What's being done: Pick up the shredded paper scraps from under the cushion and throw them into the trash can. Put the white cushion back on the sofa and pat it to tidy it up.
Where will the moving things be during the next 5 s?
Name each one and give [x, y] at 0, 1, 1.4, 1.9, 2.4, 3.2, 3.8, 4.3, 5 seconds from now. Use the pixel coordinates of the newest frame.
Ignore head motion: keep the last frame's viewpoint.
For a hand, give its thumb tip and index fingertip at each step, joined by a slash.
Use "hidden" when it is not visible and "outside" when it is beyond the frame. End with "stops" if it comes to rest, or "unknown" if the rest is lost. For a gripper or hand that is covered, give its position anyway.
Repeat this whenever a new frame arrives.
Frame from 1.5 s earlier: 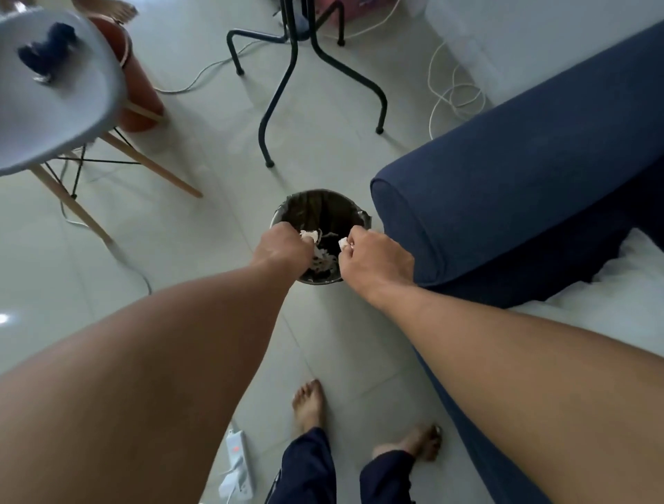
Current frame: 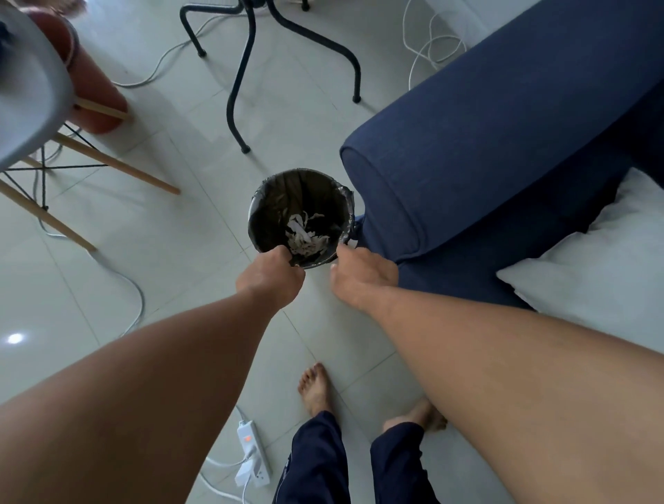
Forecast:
white cushion: [602, 268] [602, 268] [602, 268] [602, 268] [602, 268] [616, 300] outside outside outside
left hand: [297, 263]/[290, 258] [528, 291]/[513, 280] [636, 289]/[621, 267] outside outside/[661, 234] [645, 222]/[579, 226] outside outside outside
right hand: [340, 261]/[342, 259] [614, 304]/[611, 312] outside outside outside outside outside outside outside

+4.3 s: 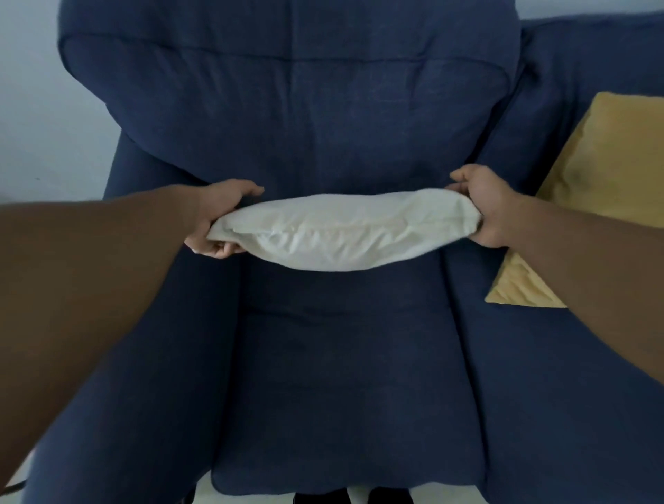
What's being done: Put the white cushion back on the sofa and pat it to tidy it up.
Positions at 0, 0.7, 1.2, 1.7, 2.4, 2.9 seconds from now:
white cushion: [348, 229] [340, 184] [347, 190] stops
left hand: [265, 193]/[260, 229] [321, 207]/[307, 157] [320, 204]/[310, 144] [334, 221]/[325, 162] [350, 210]/[351, 154] [293, 214]/[271, 161]
right hand: [451, 179]/[447, 194] [358, 193]/[362, 151] [350, 203]/[360, 143] [373, 217]/[370, 170] [379, 205]/[367, 152] [420, 209]/[433, 155]

